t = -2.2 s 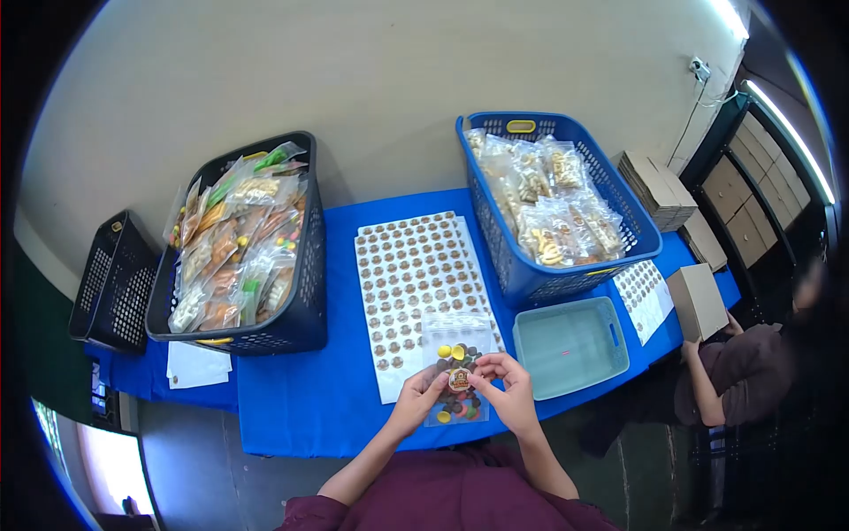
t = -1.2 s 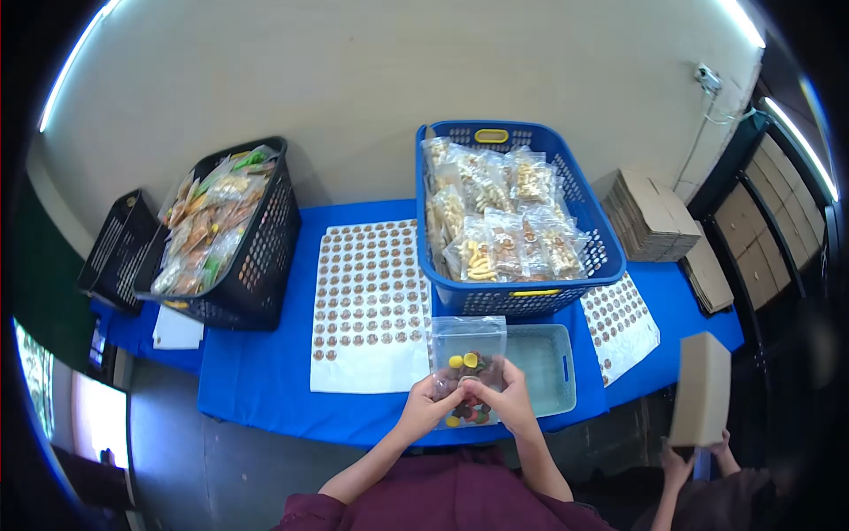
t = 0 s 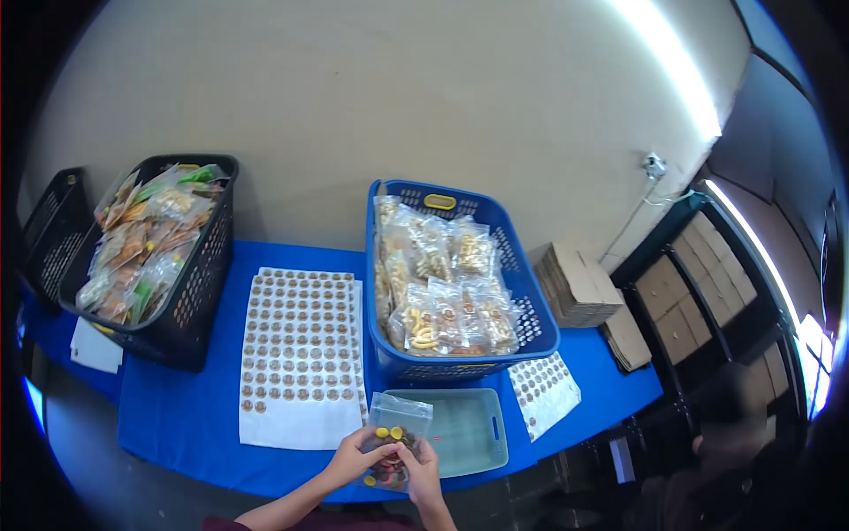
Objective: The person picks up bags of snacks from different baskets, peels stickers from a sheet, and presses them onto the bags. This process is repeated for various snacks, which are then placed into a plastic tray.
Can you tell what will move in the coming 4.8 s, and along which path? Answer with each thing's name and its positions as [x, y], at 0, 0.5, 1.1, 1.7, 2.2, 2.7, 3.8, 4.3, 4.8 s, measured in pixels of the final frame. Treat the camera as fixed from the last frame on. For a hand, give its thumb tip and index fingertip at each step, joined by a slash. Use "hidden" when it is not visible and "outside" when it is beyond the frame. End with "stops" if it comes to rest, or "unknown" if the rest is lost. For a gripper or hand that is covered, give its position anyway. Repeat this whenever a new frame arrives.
clear bag of multicolored round candies: [395, 442] [301, 453] [304, 446] [349, 429] [435, 428] [509, 455] [465, 477] [337, 435] [282, 479]
round brown logo sticker: [394, 455] [299, 460] [297, 456] hidden hidden [500, 464] hidden hidden hidden
left hand: [393, 447]/[394, 437] [298, 452]/[305, 446] [296, 446]/[304, 447] [340, 439]/[348, 431] [430, 433]/[431, 427] [498, 469]/[501, 453] [475, 457]/[472, 456] [318, 389]/[316, 398] [310, 448]/[321, 449]
right hand: [400, 445]/[400, 435] [306, 457]/[309, 451] [292, 466]/[301, 459] [355, 441]/[349, 436] [431, 453]/[439, 433] [514, 459]/[508, 457] [484, 469]/[487, 466] [342, 467]/[354, 469] [273, 478]/[289, 466]

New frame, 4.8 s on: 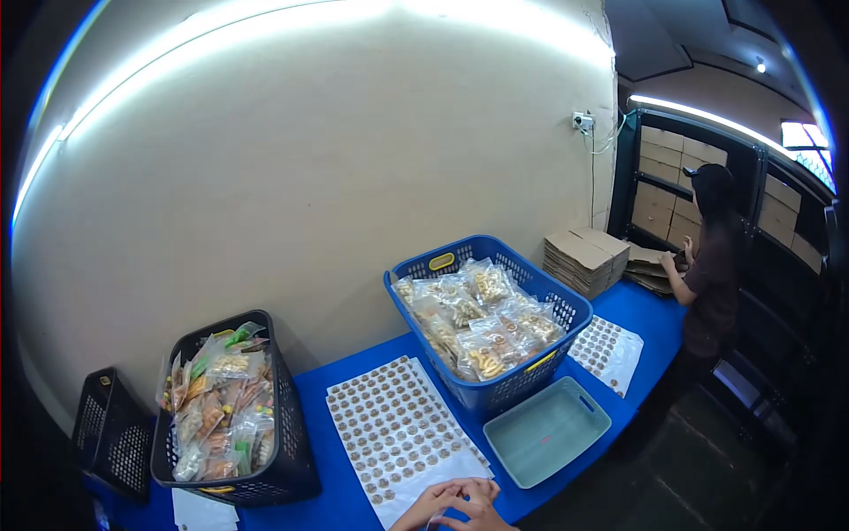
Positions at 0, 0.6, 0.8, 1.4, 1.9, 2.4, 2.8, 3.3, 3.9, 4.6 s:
clear bag of multicolored round candies: [444, 518] [438, 512] [435, 501] [367, 429] [520, 427] [538, 426] [586, 391] [496, 315] [502, 337] [502, 337]
round brown logo sticker: hidden hidden hidden hidden [554, 417] [570, 414] [615, 378] [551, 313] hidden hidden
left hand: [452, 486]/[461, 484] [428, 503]/[425, 506] [418, 494]/[414, 497] [379, 409]/[388, 414] [515, 403]/[547, 392] [567, 409]/[574, 416] [607, 396]/[608, 407] [571, 347]/[575, 354] [501, 391]/[497, 382] [232, 506]/[230, 496]
right hand: [438, 518]/[445, 501] [434, 510]/[444, 509] [434, 506]/[443, 505] [523, 471]/[528, 472] [570, 432]/[563, 440] [596, 416]/[596, 425] [633, 398]/[625, 411] [637, 401]/[631, 408] [612, 409]/[620, 418] [446, 469]/[444, 432]

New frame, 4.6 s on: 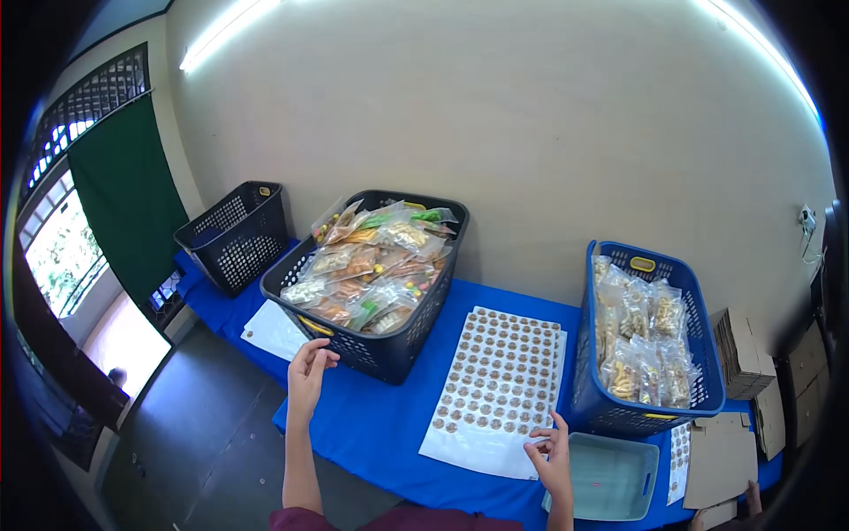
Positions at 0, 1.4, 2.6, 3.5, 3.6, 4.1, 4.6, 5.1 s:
clear bag of orange snack sticks: [334, 309] [366, 281] [368, 386] [244, 404] [264, 400] [445, 430] [541, 450] [598, 461]
round brown logo sticker: [451, 427] [451, 427] [451, 427] [446, 422] [441, 423] [446, 446] [546, 462] [605, 468]
left hand: [324, 350]/[329, 341] [335, 307]/[338, 283] [369, 406]/[373, 393] [246, 416]/[249, 408] [265, 412]/[269, 404] [428, 435]/[440, 441] [530, 452]/[535, 462] [598, 474]/[597, 471]
right hand: [527, 447]/[554, 415] [492, 484]/[508, 474] [405, 448]/[414, 424] [447, 424]/[449, 420] [445, 423]/[446, 420] [461, 448]/[468, 434] [557, 463]/[573, 444] [617, 469]/[631, 452]

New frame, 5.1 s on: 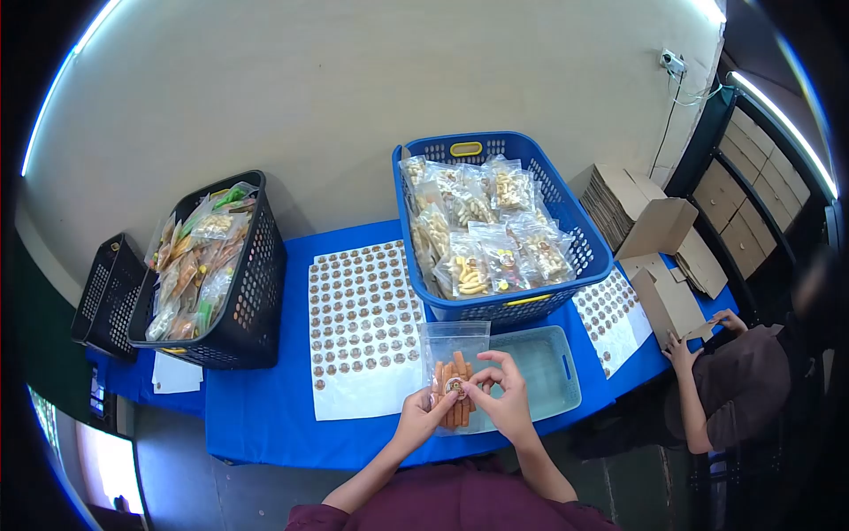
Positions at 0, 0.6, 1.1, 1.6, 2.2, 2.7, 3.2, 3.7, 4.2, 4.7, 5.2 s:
clear bag of orange snack sticks: [454, 378] [485, 391] [451, 389] [393, 379] [351, 405] [354, 417] [357, 405] [435, 387] [484, 384] [495, 402] [478, 402]
round brown logo sticker: [455, 388] [482, 400] [448, 397] [396, 386] [355, 409] [357, 424] [364, 418] [436, 393] [481, 392] [492, 406] [475, 407]
left hand: [453, 395]/[457, 390] [482, 411]/[480, 404] [444, 413]/[445, 401] [389, 393]/[399, 391] [343, 411]/[355, 412] [341, 428]/[354, 425] [348, 431]/[357, 420] [428, 392]/[423, 390] [481, 392]/[466, 397] [490, 407]/[478, 410] [470, 399]/[465, 406]
right hand: [466, 387]/[478, 362] [486, 389]/[486, 382] [452, 388]/[453, 382] [401, 381]/[401, 378] [355, 406]/[363, 399] [358, 417]/[366, 413] [359, 412]/[367, 411] [433, 397]/[441, 378] [490, 388]/[489, 378] [502, 404]/[501, 394] [484, 415]/[484, 395]

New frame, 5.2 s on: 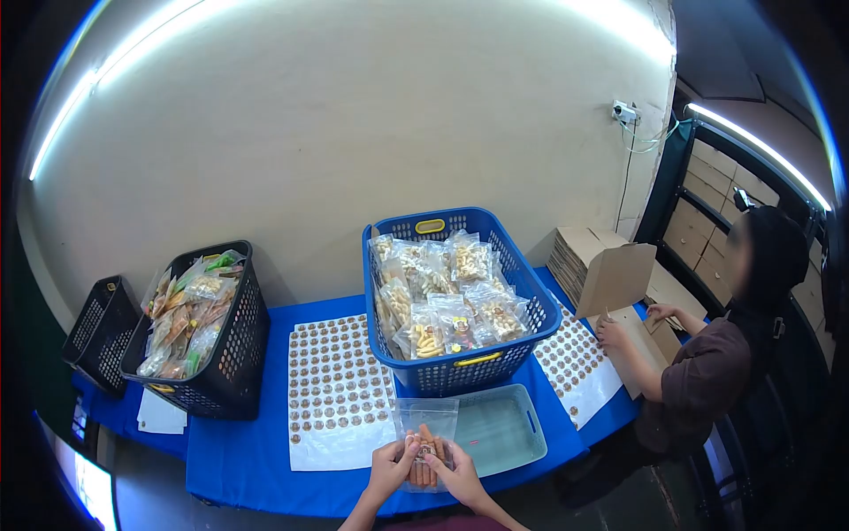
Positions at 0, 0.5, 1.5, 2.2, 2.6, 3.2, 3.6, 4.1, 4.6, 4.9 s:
clear bag of orange snack sticks: [424, 446] [452, 446] [404, 442] [413, 445] [306, 435] [283, 468] [294, 458] [270, 434] [284, 439] [352, 432]
round brown logo sticker: [424, 453] [451, 455] [395, 450] hidden hidden hidden hidden hidden [260, 431] [335, 430]
left hand: [416, 443]/[414, 450] [446, 453]/[436, 457] [373, 415]/[381, 415] [394, 439]/[399, 434] [273, 406]/[278, 414] [265, 430]/[279, 436] [259, 443]/[262, 441] [221, 403]/[228, 414] [225, 384]/[231, 397] [270, 392]/[300, 384]
right hand: [428, 457]/[430, 441] [459, 443]/[454, 444] [398, 450]/[400, 442] [407, 441]/[414, 437] [310, 454]/[322, 454] [257, 465]/[251, 455] [260, 450]/[265, 451] [242, 451]/[246, 452] [320, 459]/[315, 459] [367, 448]/[356, 449]

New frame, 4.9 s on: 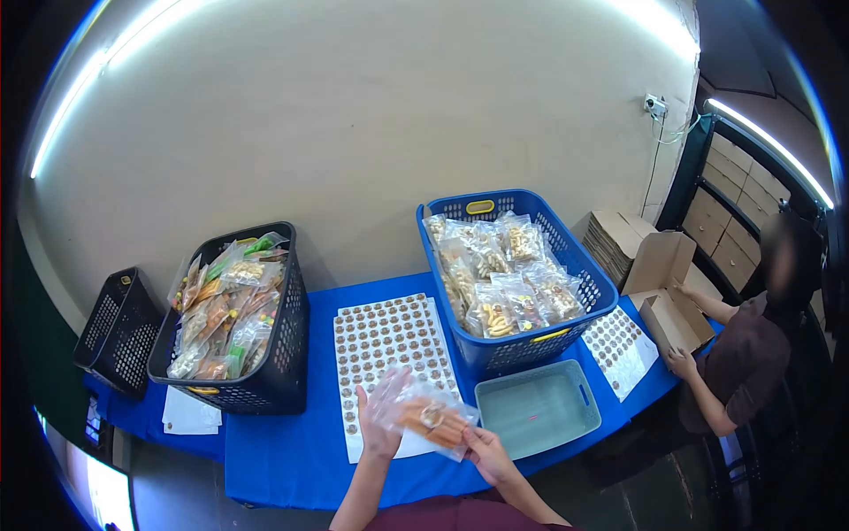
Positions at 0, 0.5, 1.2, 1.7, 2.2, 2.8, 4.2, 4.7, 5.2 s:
clear bag of orange snack sticks: [427, 417] [476, 407] [556, 391] [450, 271] [487, 312] stops
clear bag of orange snack balls: hidden hidden hidden hidden hidden hidden [211, 371] [324, 452] [297, 436]
round brown logo sticker: [431, 417] [488, 410] [571, 396] [501, 299] hidden hidden hidden hidden hidden
left hand: [362, 385]/[395, 372] [481, 417]/[475, 395] [557, 430]/[552, 432] [523, 339]/[519, 338] [504, 390]/[471, 359] [248, 360]/[249, 351] [193, 382]/[200, 371] [280, 441]/[285, 427] [311, 460]/[312, 448]
right hand: [468, 431]/[453, 433] [503, 435]/[497, 450] [566, 433]/[559, 442] [605, 433]/[600, 436] [600, 433]/[596, 437] [493, 417]/[493, 425] [395, 474]/[397, 474] [352, 463]/[350, 462] [315, 486]/[313, 465]

